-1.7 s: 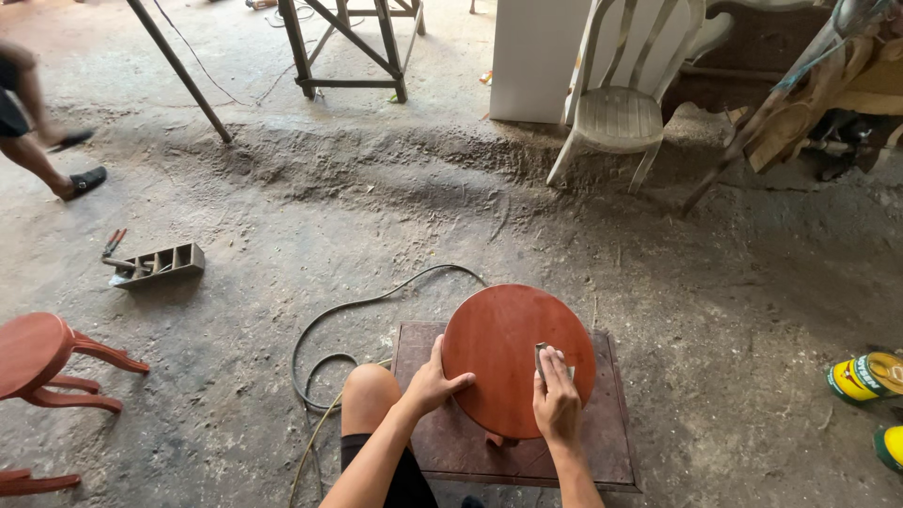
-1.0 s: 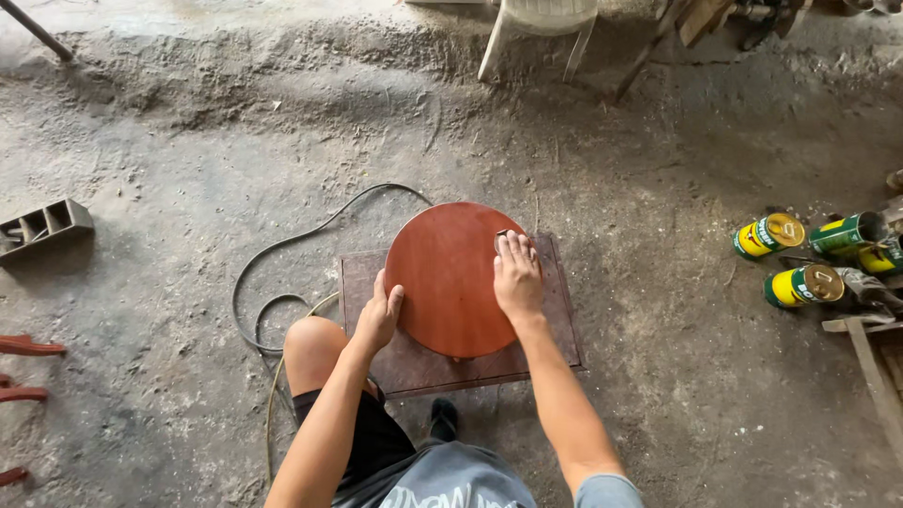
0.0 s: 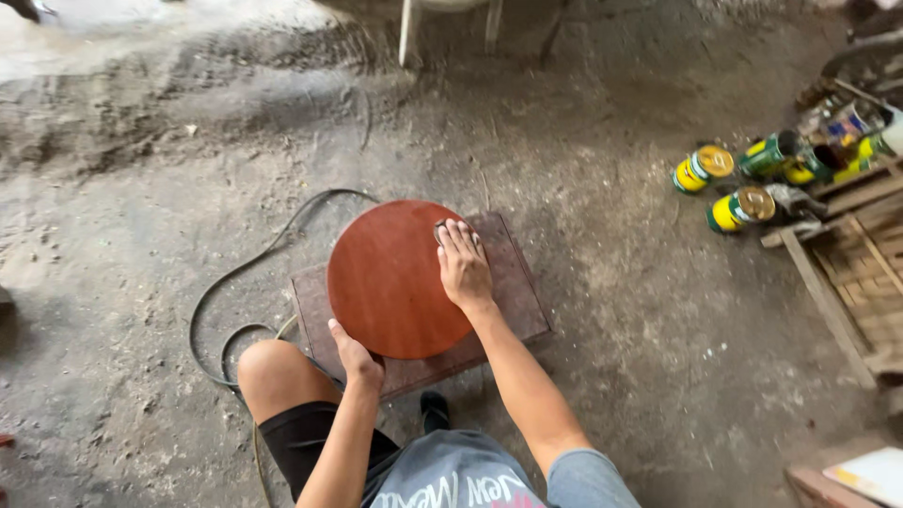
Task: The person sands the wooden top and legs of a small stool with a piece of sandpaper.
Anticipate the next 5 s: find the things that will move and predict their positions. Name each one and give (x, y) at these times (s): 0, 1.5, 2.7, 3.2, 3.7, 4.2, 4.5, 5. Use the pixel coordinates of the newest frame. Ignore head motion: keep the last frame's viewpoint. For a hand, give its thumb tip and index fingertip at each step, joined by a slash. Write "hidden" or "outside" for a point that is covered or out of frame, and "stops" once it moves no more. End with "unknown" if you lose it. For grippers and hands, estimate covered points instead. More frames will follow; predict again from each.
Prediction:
round red-brown wooden stool: (404, 279) (392, 281) (429, 284) (441, 278) (426, 274) (427, 268) (427, 261) (444, 279)
piece of grey sandpaper: (444, 231) (432, 236) (449, 250) (457, 248) (462, 237) (461, 236) (458, 243) (480, 297)
left hand: (335, 324)/(357, 302) (364, 338)/(381, 326) (386, 340)/(406, 335) (393, 339)/(414, 342) (406, 358)/(398, 335) (395, 352)/(394, 339) (397, 347)/(387, 326) (375, 364)/(369, 329)
right hand: (443, 249)/(446, 227) (429, 251)/(430, 230) (448, 266)/(449, 248) (456, 267)/(456, 248) (463, 254)/(461, 235) (456, 252)/(456, 231) (456, 265)/(456, 243) (474, 315)/(478, 294)

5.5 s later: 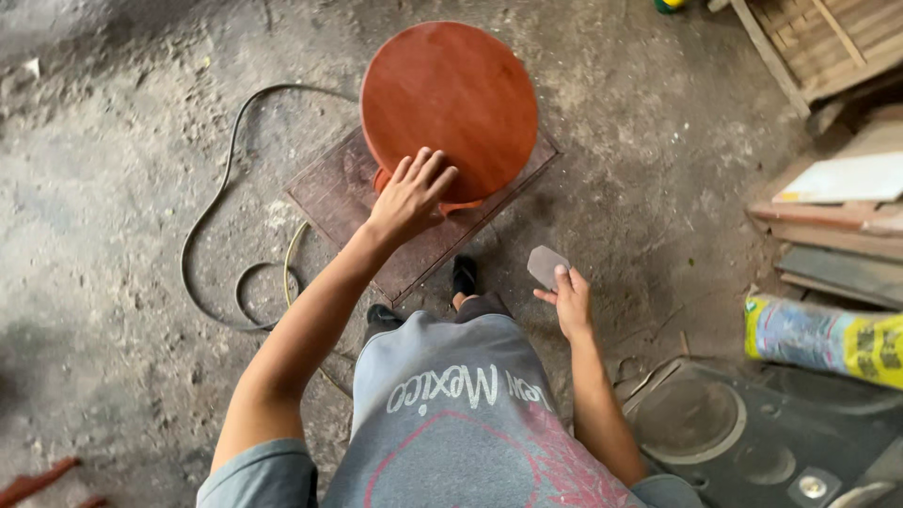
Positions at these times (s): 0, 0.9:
round red-brown wooden stool: (449, 113) (469, 102)
piece of grey sandpaper: (547, 267) (574, 207)
left hand: (436, 209)/(451, 168) (495, 159)/(508, 106)
right hand: (562, 267)/(549, 264) (580, 212)/(569, 216)

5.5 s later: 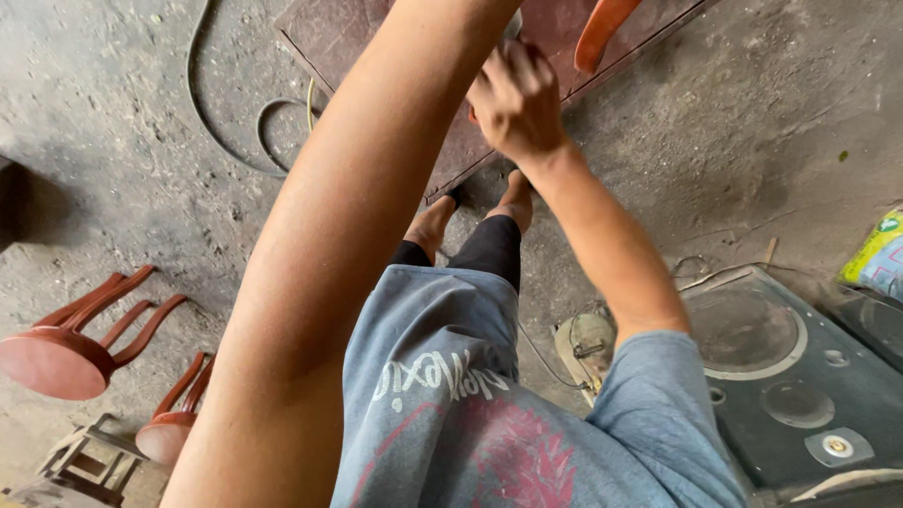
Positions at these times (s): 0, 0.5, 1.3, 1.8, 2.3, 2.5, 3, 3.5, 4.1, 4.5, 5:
round red-brown wooden stool: hidden hidden outside outside (444, 29) (437, 7) (408, 0) outside outside outside outside
piece of grey sandpaper: (511, 28) (472, 133) (546, 154) (614, 112) (553, 108) (547, 94) (522, 96) outside outside outside outside
right hand: (467, 72)/(462, 53) (473, 154)/(458, 137) (549, 166)/(550, 161) (648, 104)/(617, 93) (576, 101)/(553, 91) (568, 83)/(551, 76) (543, 84)/(532, 81) outside outside outside outside

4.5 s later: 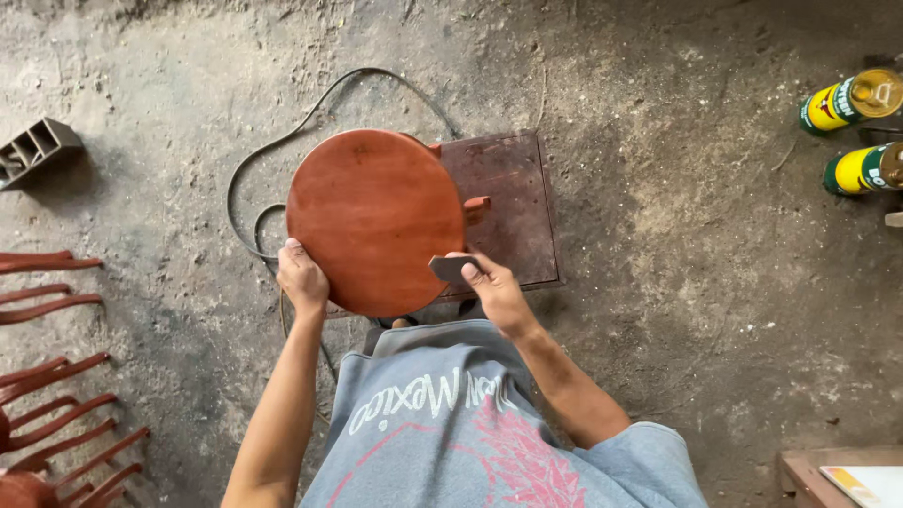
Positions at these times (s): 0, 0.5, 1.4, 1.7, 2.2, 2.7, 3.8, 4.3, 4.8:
round red-brown wooden stool: (377, 223) (397, 219) (398, 213) (372, 217) (365, 222) (346, 199) (332, 205) (362, 191) (356, 192)
piece of grey sandpaper: (453, 268) (470, 264) (389, 268) (382, 238) (333, 157) (351, 251) (543, 346) (470, 322) (446, 325)
left hand: (290, 241)/(302, 249) (334, 269)/(336, 276) (330, 241)/(333, 251) (328, 276)/(334, 276) (330, 266)/(327, 257) (322, 257)/(310, 234) (362, 337)/(330, 309) (416, 272)/(409, 222) (423, 256)/(410, 207)
right hand: (463, 265)/(450, 256) (479, 251)/(470, 243) (394, 295)/(388, 270) (381, 269)/(376, 238) (334, 182)/(331, 155) (351, 269)/(348, 243) (559, 343)/(550, 334) (483, 320)/(476, 313) (451, 332)/(447, 320)

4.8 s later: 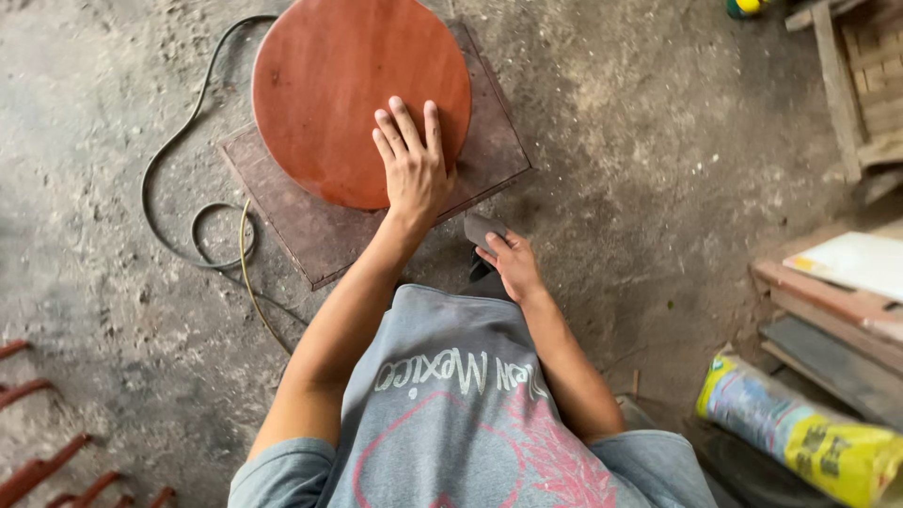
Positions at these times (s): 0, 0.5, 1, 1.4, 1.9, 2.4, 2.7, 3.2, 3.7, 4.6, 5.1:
round red-brown wooden stool: (361, 102) (317, 83) (357, 75) (358, 52) (357, 37) (371, 40) (365, 36) (369, 47) (349, 45) (366, 4) (412, 47)
piece of grey sandpaper: (484, 231) (495, 245) (530, 137) (435, 18) outside outside outside (444, 87) (502, 245) (414, 110) (444, 150)
left hand: (448, 160)/(427, 103) (410, 117)/(374, 46) (397, 92)/(374, 51) (385, 89)/(375, 50) (391, 84)/(378, 43) (398, 93)/(389, 54) (398, 76)/(387, 39) (402, 61)/(400, 46) (414, 100)/(405, 37) (405, 76)/(384, 0) (420, 71)/(394, 15)
right hand: (493, 235)/(483, 227) (509, 248)/(498, 245) (524, 142)/(522, 124) (436, 17)/(426, 3) (452, 3)/outside outside outside (437, 104)/(447, 74) (500, 250)/(503, 231) (410, 115)/(412, 102) (437, 164)/(447, 144)

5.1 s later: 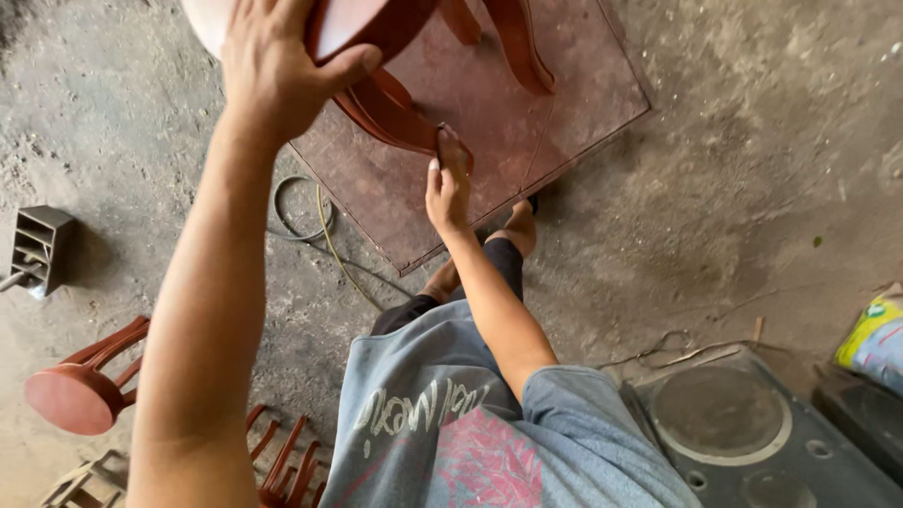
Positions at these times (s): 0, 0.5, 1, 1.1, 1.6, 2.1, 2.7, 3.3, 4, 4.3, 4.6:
round red-brown wooden stool: (360, 21) (352, 46) (262, 39) (259, 29) (263, 2) outside (323, 119) (315, 130) (371, 12) (385, 15) (385, 15)
piece of grey sandpaper: (442, 141) (498, 181) (483, 168) (480, 166) (464, 152) (452, 191) (588, 192) (701, 283) (816, 191) (859, 112) (782, 134)
left hand: (373, 61)/outside (424, 78)/outside (403, 94)/outside (398, 90)/outside (335, 46)/outside (353, 83)/(313, 19) (403, 179)/(399, 112) (386, 176)/(355, 120) (411, 157)/(345, 128) (506, 181)/(447, 168) (479, 177)/(474, 174)
right hand: (437, 160)/(445, 132) (503, 185)/(501, 177) (402, 97)/(389, 79) (423, 105)/(409, 91) (468, 157)/(462, 149) (465, 197)/(444, 179) (580, 191)/(575, 174) (673, 279)/(678, 264) (785, 188)/(774, 169) (831, 114)/(820, 96) (762, 128)/(750, 111)

